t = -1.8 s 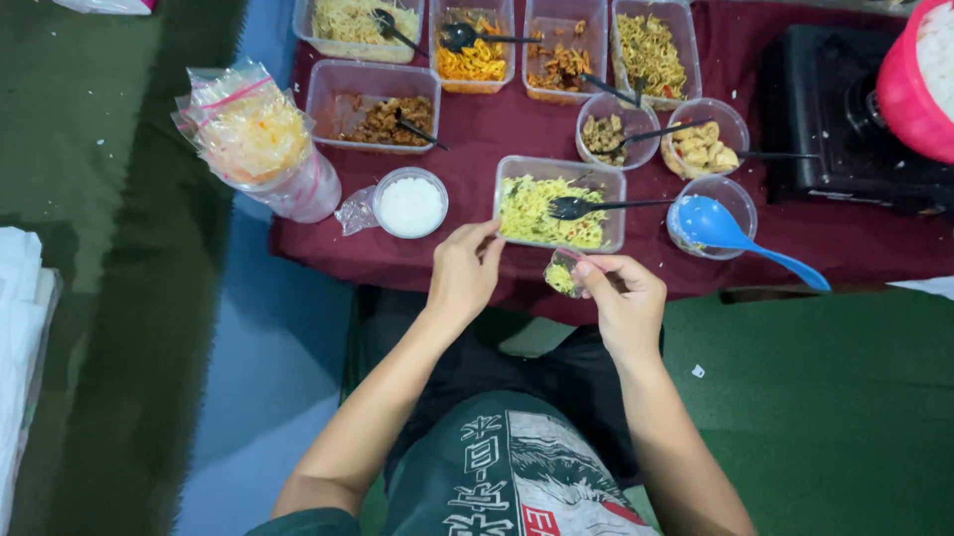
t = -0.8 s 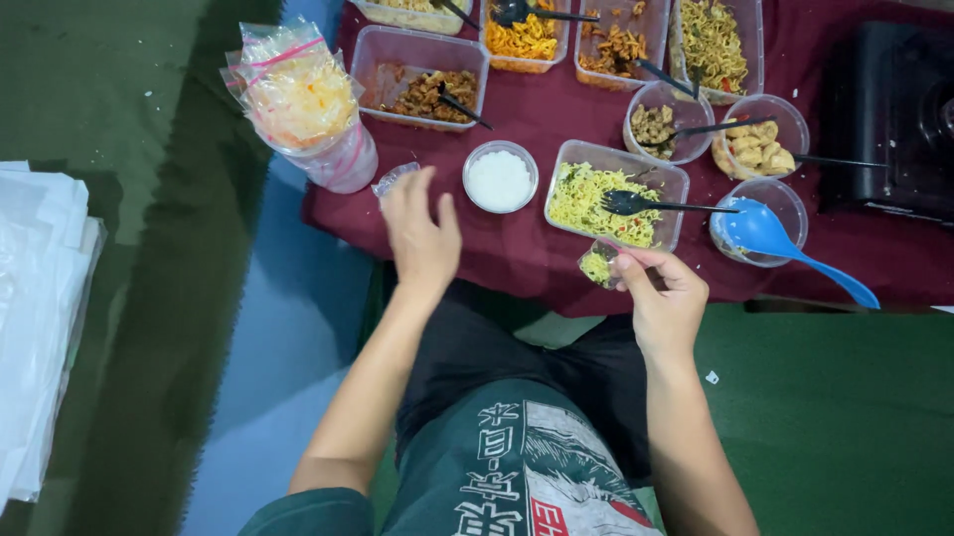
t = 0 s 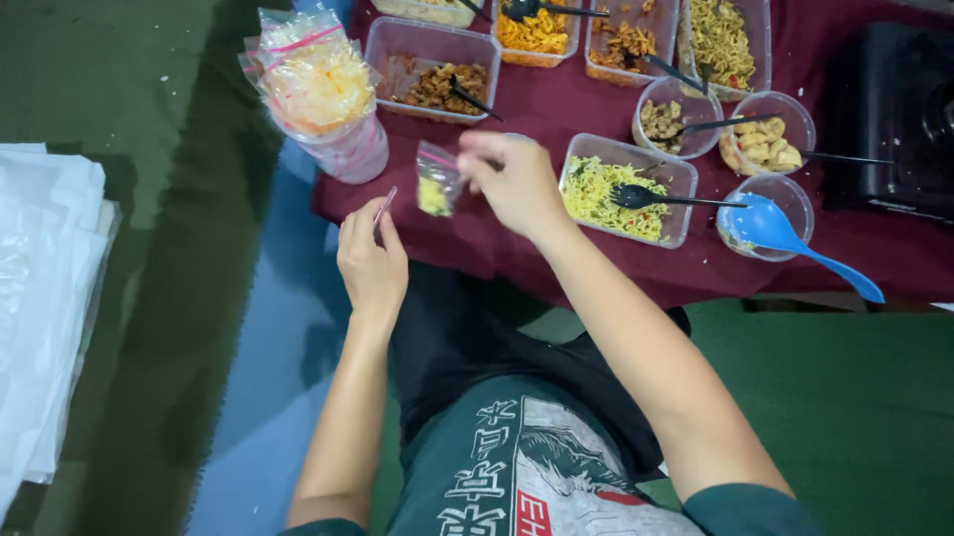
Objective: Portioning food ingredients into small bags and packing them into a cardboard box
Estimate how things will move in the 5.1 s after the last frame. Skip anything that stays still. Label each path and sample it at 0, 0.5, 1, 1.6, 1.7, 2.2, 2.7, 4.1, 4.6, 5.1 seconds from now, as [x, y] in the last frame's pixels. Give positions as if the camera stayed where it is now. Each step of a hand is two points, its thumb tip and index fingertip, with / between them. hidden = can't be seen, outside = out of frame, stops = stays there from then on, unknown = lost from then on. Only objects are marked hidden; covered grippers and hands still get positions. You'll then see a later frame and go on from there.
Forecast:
small clear zip bag: [385, 207] [456, 227] [529, 247] [571, 263] [584, 264] [558, 257] [542, 245] [578, 254] [578, 246] [579, 234]
rectangular tub of yellow noodles: [628, 194] [628, 194] [628, 194] [628, 194] [628, 194] [628, 194] [625, 190] [585, 187] [585, 174] [586, 162]
round cup of brown meat pieces: [677, 118] [677, 118] [677, 118] [677, 118] [677, 118] [677, 118] [677, 118] [675, 121] [686, 130] [739, 101]
left hand: [383, 211]/[385, 201] [426, 205]/[425, 197] [524, 233]/[520, 221] [543, 249]/[546, 244] [547, 262]/[550, 253] [523, 256]/[528, 248] [523, 230]/[524, 227] [559, 250]/[560, 243] [570, 225]/[571, 215] [571, 212]/[573, 203]
right hand: [463, 162]/[456, 142] [566, 228]/[568, 212] [529, 263]/[533, 253] [584, 272]/[583, 264] [603, 263]/[612, 258] [612, 240]/[620, 220] [647, 234]/[644, 230] [700, 157]/[693, 157] [719, 162]/[713, 178] [753, 142]/[749, 144]

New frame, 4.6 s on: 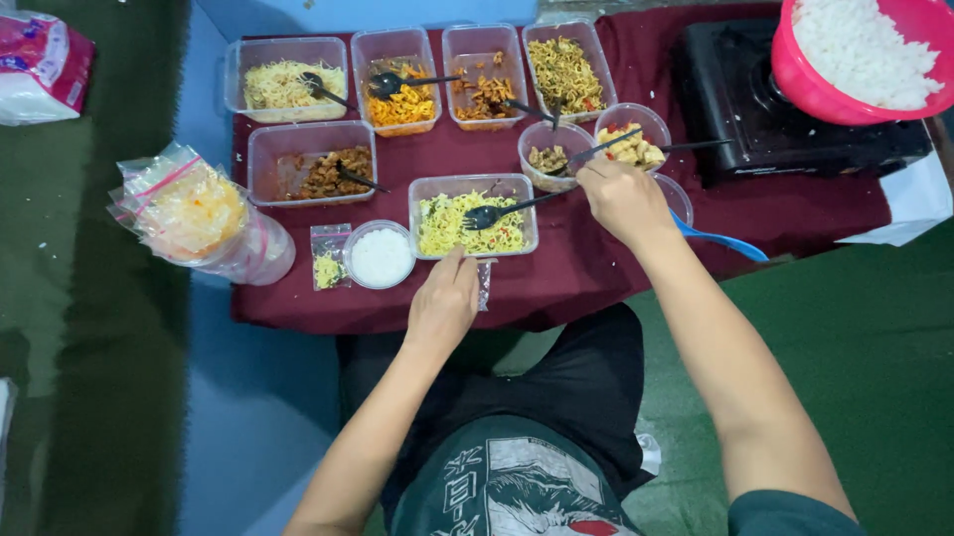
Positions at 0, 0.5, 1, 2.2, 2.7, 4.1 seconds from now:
small clear zip bag: [483, 284] [483, 273] [469, 234] [503, 290] [501, 337] [487, 255]
rectangular tub of yellow noodles: [473, 217] [471, 207] [449, 173] [438, 165] stops
round cup of brown meat pieces: [556, 155] [584, 123] [597, 146] [557, 158] stops
left hand: [474, 266]/[472, 256] [473, 254]/[472, 246] [459, 219]/[454, 210] [498, 314]/[501, 311] [471, 328]/[475, 323] [495, 292]/[489, 285]
right hand: [589, 176]/[590, 190] [603, 155]/[602, 156] [613, 179]/[610, 187] [502, 323]/[511, 285] [497, 322]/[499, 315] [506, 274]/[506, 270]

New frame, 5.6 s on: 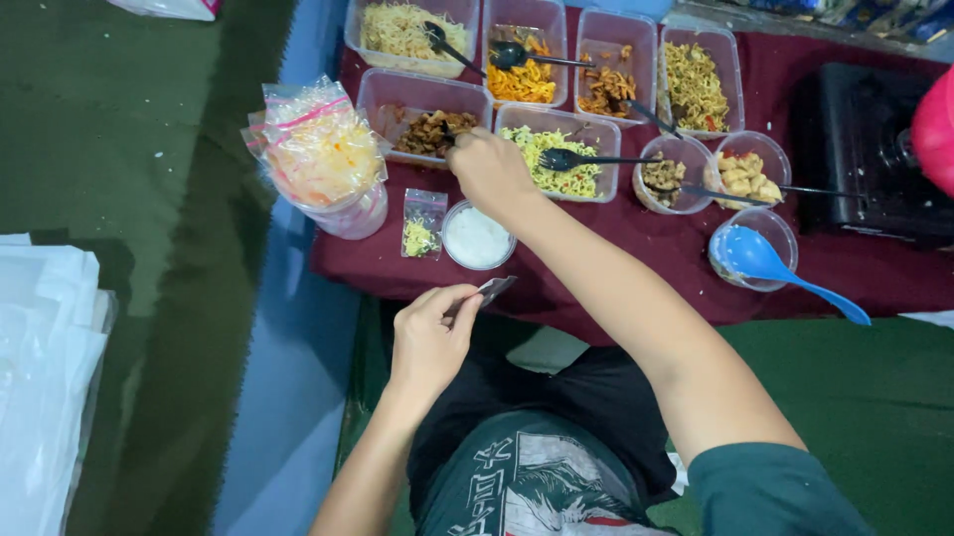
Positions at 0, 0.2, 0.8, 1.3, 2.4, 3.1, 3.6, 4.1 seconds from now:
small clear zip bag: [493, 289] [496, 288] [520, 284] [553, 241] [613, 295] [619, 306] [629, 268] [627, 282]
rectangular tub of brown fried food: [422, 119] [421, 94] [617, 255] [629, 265] stops
left hand: [476, 298]/[477, 291] [477, 296]/[481, 290] [503, 287]/[506, 280] [523, 256]/[524, 248] [609, 290]/[606, 301] [594, 314]/[601, 309] [622, 268]/[622, 268] [614, 292]/[611, 283]
right hand: [453, 162]/[465, 171] [461, 142]/[475, 153] [658, 297]/[662, 316] [650, 309]/[659, 294] [625, 292]/[623, 281] [643, 305]/[638, 301] [637, 285]/[641, 283] [638, 280]/[643, 271]

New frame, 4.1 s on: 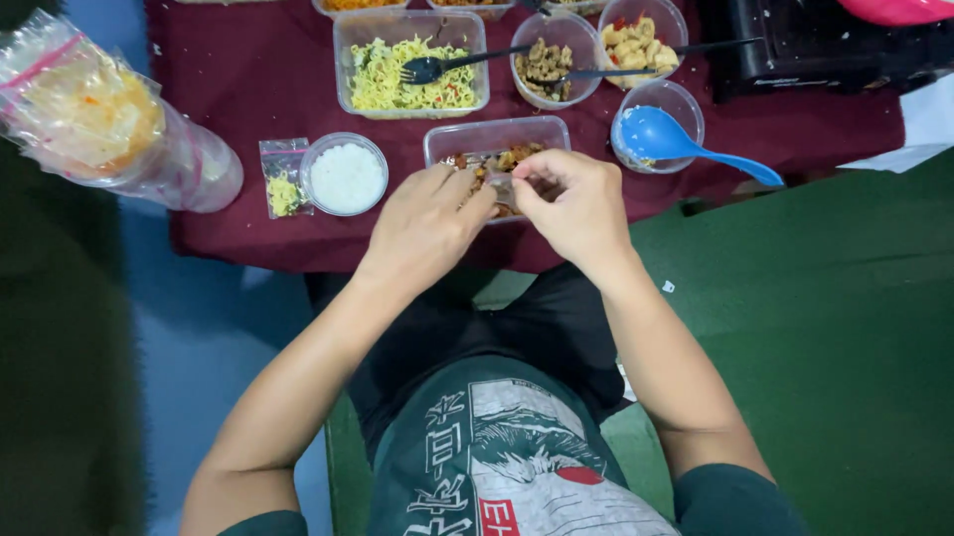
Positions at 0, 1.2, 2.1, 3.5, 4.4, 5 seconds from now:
small clear zip bag: [501, 189] [451, 186] [455, 188] [477, 177] [468, 173] [456, 186]
black plastic spork: hidden [551, 158] [535, 179] [555, 160] [572, 142] [545, 158]
left hand: [487, 203]/[484, 194] [445, 194]/[440, 189] [454, 194]/[450, 188] [472, 186]/[464, 177] [457, 175]/[453, 169] [449, 183]/[445, 177]
right hand: [516, 184]/[517, 172] [569, 161]/[555, 153] [561, 177]/[548, 173] [594, 148]/[578, 145] [596, 129]/[580, 131] [563, 156]/[553, 153]

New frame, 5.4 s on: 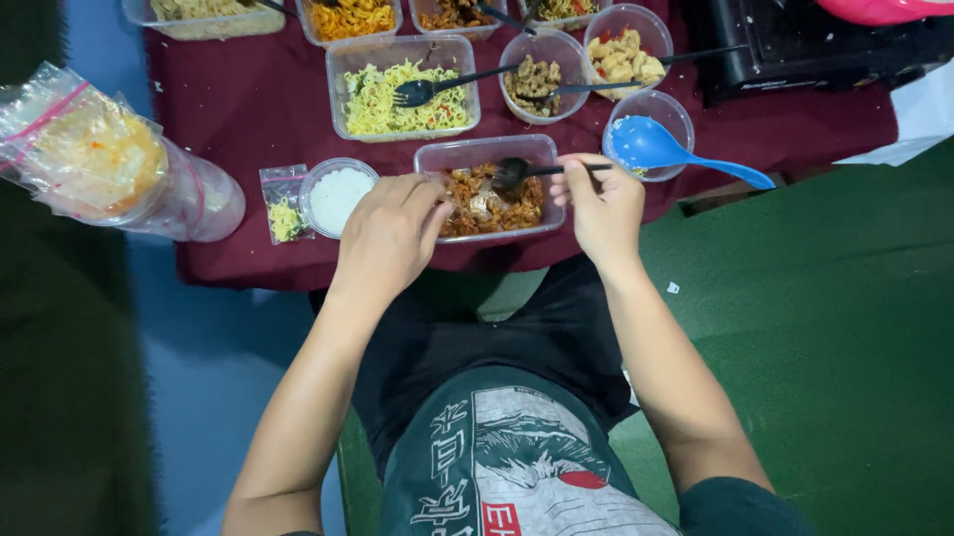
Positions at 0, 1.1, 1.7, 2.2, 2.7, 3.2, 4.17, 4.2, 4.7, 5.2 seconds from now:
small clear zip bag: [450, 197] [449, 195] [454, 198] [460, 193] [470, 183] [471, 184] [461, 189] [463, 188] [488, 216] [480, 231]
black plastic spork: [543, 170] [537, 192] [541, 192] [565, 181] [551, 172] [550, 177] [542, 202] [542, 202] [496, 217] [496, 217]
left hand: [449, 204]/[442, 194] [446, 201]/[444, 194] [452, 202]/[446, 190] [461, 195]/[452, 190] [466, 193]/[459, 189] [465, 192]/[458, 188] [465, 185]/[450, 191] [467, 186]/[451, 190] [487, 221]/[482, 216] [485, 242]/[483, 211]
right hand: [571, 165]/[560, 161] [563, 188]/[551, 182] [568, 189]/[558, 179] [597, 182]/[587, 171] [575, 180]/[565, 165] [572, 185]/[560, 175] [572, 206]/[583, 190] [573, 206]/[587, 189] [496, 216]/[495, 207] [494, 231]/[491, 232]

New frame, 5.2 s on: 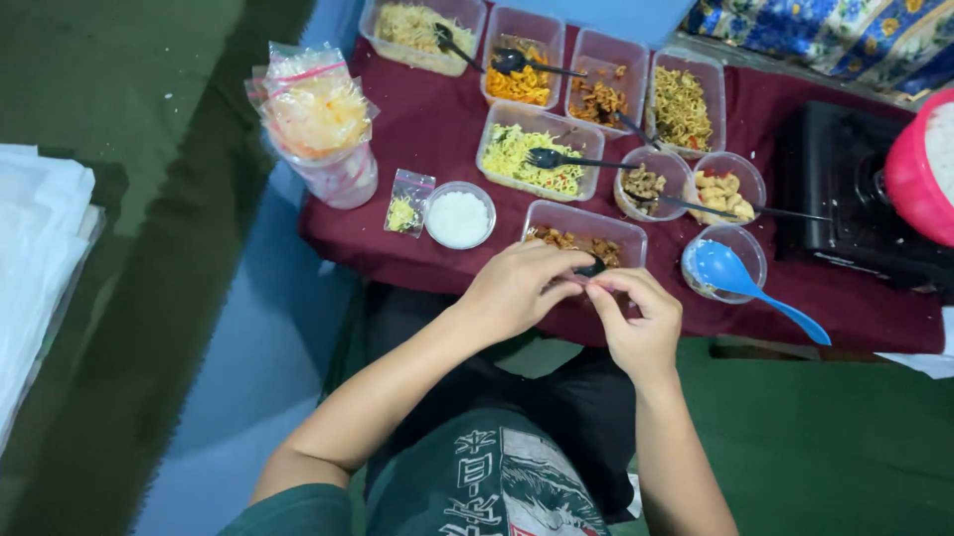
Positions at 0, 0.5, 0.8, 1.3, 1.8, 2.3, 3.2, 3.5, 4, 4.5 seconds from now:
small clear zip bag: [581, 278] [569, 296] [564, 293] [545, 289] [415, 209] [409, 216] [400, 204] stops
small round cup of white rice: [459, 216] [459, 216] [459, 216] [459, 216] [459, 216] [459, 216] [474, 218] [483, 222] [471, 218] [471, 218]
rectangular tub of brown fried food: [584, 244] [584, 244] [584, 244] [584, 244] [584, 244] [584, 244] [589, 251] [596, 241] [477, 113] [415, 88]
left hand: [583, 289]/[592, 264] [565, 301]/[561, 300] [559, 298]/[557, 298] [541, 283]/[546, 282] [400, 188]/[410, 180] [404, 207]/[391, 185] [457, 239]/[451, 213] [457, 237]/[452, 207] [448, 236]/[438, 201] [445, 237]/[438, 204]
right hand: [591, 284]/[590, 283] [572, 296]/[573, 299] [566, 292]/[568, 293] [561, 280]/[552, 283] [551, 279]/[551, 274] [544, 282]/[543, 275] [593, 289]/[589, 287] [609, 285]/[591, 281] [480, 157]/[476, 165] [422, 124]/[426, 141]

